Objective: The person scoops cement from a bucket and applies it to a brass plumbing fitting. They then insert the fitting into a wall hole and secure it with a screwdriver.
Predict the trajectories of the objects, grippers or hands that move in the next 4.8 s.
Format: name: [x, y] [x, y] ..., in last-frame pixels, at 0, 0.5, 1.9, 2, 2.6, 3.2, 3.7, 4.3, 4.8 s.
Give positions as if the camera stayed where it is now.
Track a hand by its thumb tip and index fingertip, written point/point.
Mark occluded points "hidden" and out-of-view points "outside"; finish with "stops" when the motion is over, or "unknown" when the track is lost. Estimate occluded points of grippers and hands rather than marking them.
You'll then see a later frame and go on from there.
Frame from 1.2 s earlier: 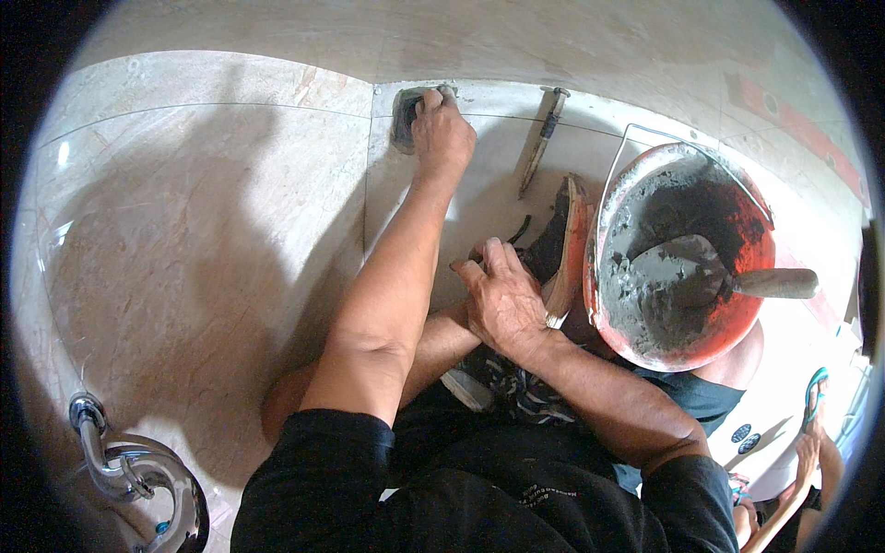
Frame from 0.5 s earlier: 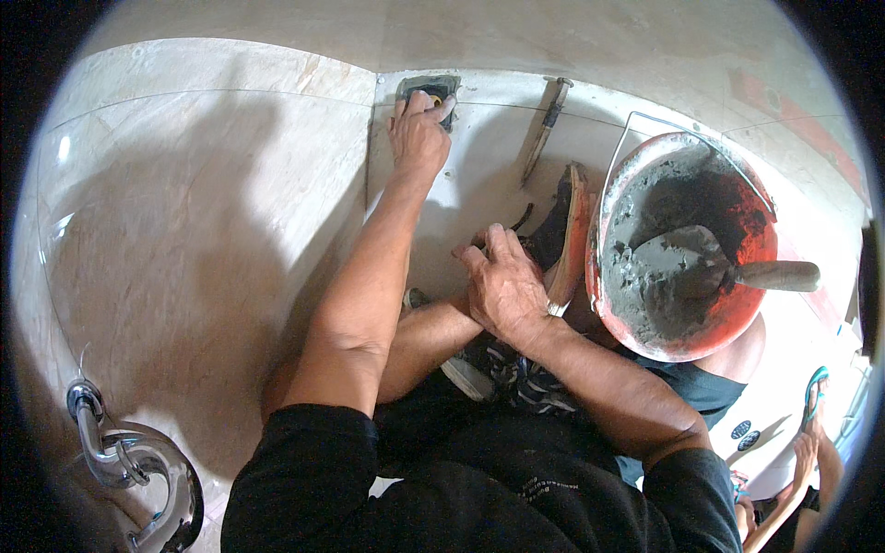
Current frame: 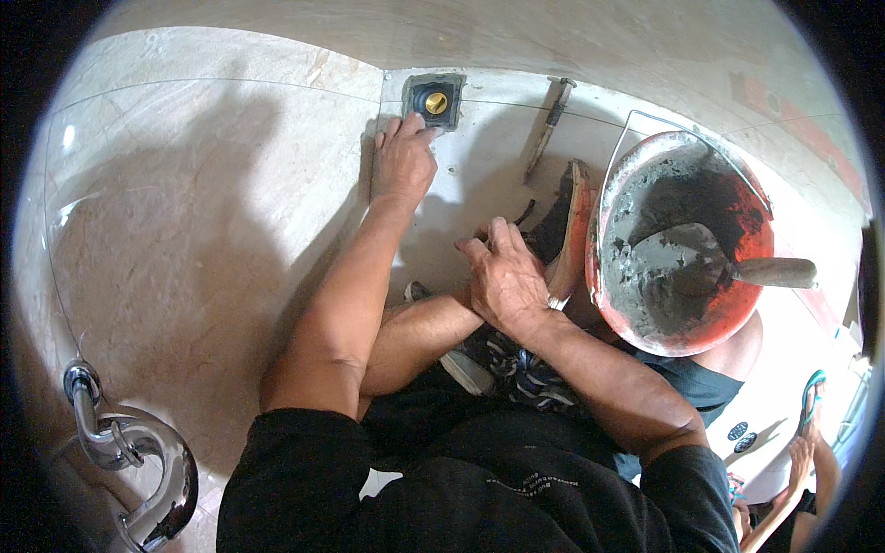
left hand: [421, 143]/[441, 127] [412, 145]/[432, 129] [390, 135]/[405, 116] [390, 138]/[405, 118] [406, 114]/[401, 94] [421, 105]/[419, 85] [442, 100]/[452, 86] [429, 135]/[455, 119] [398, 153]/[422, 129]

